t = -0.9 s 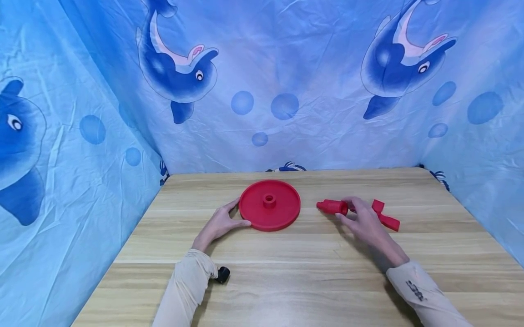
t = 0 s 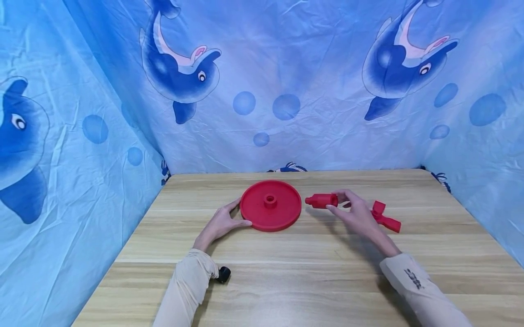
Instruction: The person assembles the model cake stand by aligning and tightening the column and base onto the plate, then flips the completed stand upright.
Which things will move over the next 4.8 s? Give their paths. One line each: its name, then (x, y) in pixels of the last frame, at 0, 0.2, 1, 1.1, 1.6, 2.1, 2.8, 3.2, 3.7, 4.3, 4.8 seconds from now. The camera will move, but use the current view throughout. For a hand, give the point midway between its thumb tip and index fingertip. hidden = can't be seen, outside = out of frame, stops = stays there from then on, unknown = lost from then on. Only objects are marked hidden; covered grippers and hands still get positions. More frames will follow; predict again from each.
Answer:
red cylindrical column: (323, 201) (318, 200) (303, 199) (302, 198) (295, 195) (289, 195) (282, 194) (279, 194) (275, 193) stops
right hand: (327, 202) (323, 202) (306, 200) (305, 199) (298, 195) (291, 195) (284, 194) (280, 191) (274, 186) (269, 184) (265, 182)

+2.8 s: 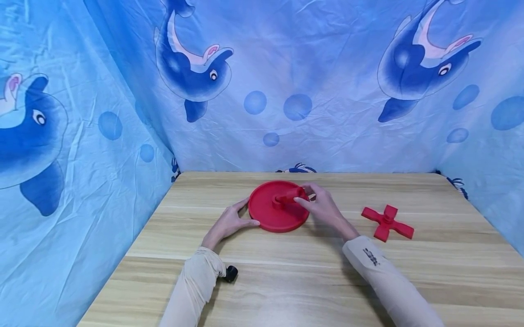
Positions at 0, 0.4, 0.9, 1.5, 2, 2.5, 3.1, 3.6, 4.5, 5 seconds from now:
red cylindrical column: (292, 195) (288, 195) (284, 194) stops
right hand: (294, 195) (289, 192) (283, 187) (278, 184) (275, 182) stops

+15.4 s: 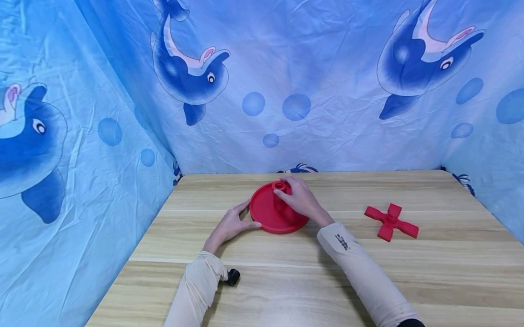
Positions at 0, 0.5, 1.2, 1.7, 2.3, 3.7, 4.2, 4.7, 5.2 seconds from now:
right hand: (273, 186) (273, 186) (274, 186) (273, 187) (273, 188) (342, 199) (381, 210) (406, 225) (412, 231)

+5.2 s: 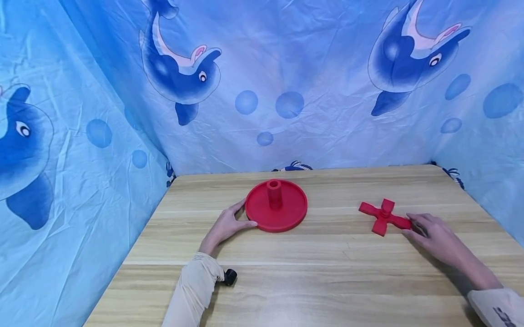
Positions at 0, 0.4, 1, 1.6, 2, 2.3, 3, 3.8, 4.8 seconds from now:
red cross-shaped base: (385, 216) (385, 216) (380, 212) (366, 202) (353, 196) (342, 192) (324, 187) (311, 185) (294, 183)
right hand: (405, 226) (405, 228) (399, 220) (387, 209) (373, 204) (360, 199) (343, 193) (328, 191) (310, 187)

